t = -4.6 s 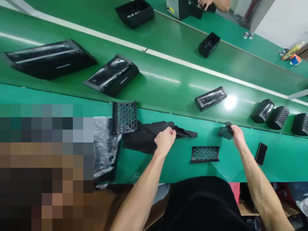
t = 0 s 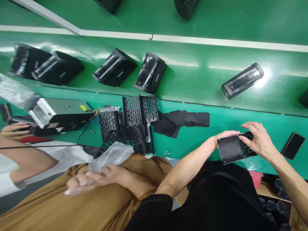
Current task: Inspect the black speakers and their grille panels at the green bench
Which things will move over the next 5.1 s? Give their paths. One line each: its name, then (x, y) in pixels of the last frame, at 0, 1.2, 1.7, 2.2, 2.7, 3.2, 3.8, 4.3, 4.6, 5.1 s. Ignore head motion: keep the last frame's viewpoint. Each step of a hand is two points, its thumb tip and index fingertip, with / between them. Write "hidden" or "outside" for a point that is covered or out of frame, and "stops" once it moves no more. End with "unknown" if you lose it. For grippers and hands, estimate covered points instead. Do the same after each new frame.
black fabric liner: (235, 148) (228, 133) (229, 125) (226, 135) (223, 141) (229, 136) hidden hidden hidden hidden
black perforated grille panel: (236, 148) (228, 133) (229, 125) (226, 135) (223, 141) (229, 136) (221, 140) hidden hidden hidden
black speaker: (304, 98) outside (300, 123) (275, 152) (278, 152) (260, 156) (230, 144) (227, 139) (220, 136) (227, 153)
left hand: (236, 126)/(240, 129) (227, 120)/(236, 129) (217, 111)/(223, 111) (218, 123)/(232, 127) (214, 127)/(235, 135) (217, 124)/(236, 133) (213, 129)/(241, 127) (210, 127)/(238, 124) (203, 136)/(219, 113) (205, 155)/(210, 109)
right hand: (241, 135)/(241, 127) outside unknown

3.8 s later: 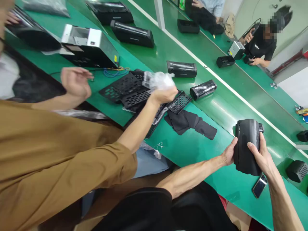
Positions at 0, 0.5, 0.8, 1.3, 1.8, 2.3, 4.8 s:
black perforated grille panel: (236, 146) hidden hidden hidden (243, 157) hidden hidden
black speaker: (248, 146) (248, 143) (247, 138) (247, 149) (253, 151) (240, 159) hidden
black fabric liner: (205, 129) (205, 129) (205, 129) (205, 129) (205, 129) (205, 129) (199, 145)
left hand: (237, 136)/(251, 142) (238, 133)/(250, 140) (240, 134)/(240, 129) (239, 144)/(242, 124) (235, 147)/(240, 150) (230, 156)/(229, 137) (196, 146)/(195, 149)
right hand: (248, 141)/(260, 133) (250, 147)/(261, 134) (243, 156)/(264, 153) (250, 166)/(258, 156) (240, 163)/(255, 148) (239, 174)/(251, 156) unknown

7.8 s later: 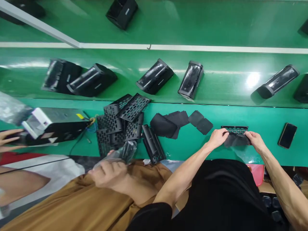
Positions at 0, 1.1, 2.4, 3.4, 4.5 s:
black perforated grille panel: (234, 130) (239, 138) stops
left hand: (228, 133)/(230, 135) (225, 133)/(220, 128) stops
right hand: (244, 129)/(245, 137) (253, 134)/(254, 134) (253, 133)/(257, 134) (253, 133)/(257, 134) (257, 130)/(258, 133)

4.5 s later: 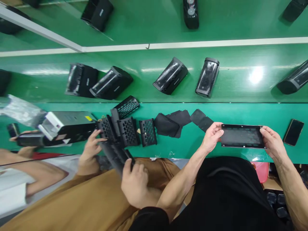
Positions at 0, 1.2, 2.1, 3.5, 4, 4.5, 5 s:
black speaker: (294, 78) (294, 78) (294, 78) hidden outside (257, 148) (226, 147)
black fabric liner: (243, 137) (242, 134) (240, 133) (226, 129) (218, 124) (222, 128) hidden
black perforated grille panel: (243, 137) (242, 134) (240, 133) (226, 129) (218, 124) (222, 128) (214, 140)
left hand: (226, 131)/(222, 126) (224, 129)/(222, 124) (224, 128)/(222, 123) (222, 115)/(235, 128) (210, 108)/(231, 114) (205, 119)/(234, 117) (207, 139)/(227, 115)
right hand: (259, 128)/(261, 131) (258, 131)/(258, 125) (259, 138)/(257, 132) unknown

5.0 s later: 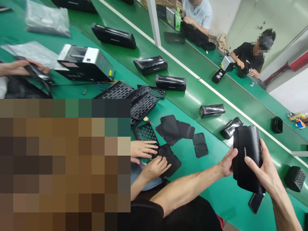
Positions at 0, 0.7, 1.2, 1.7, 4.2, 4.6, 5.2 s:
black speaker: (249, 158) (246, 144) (260, 158) hidden hidden hidden hidden
black fabric liner: (200, 145) (200, 145) (200, 145) (200, 145) (200, 145) (200, 145) (210, 146)
black perforated grille panel: hidden hidden hidden hidden (134, 117) (195, 131) (210, 179)
left hand: (239, 150)/(247, 145) (242, 145)/(235, 134) (237, 150)/(244, 132) (239, 151)/(241, 146) (152, 108)/(152, 109) (190, 137)/(190, 139) (214, 183)/(210, 183)
right hand: (247, 155)/(262, 139) (240, 167)/(264, 157) (251, 184)/(262, 167) unknown

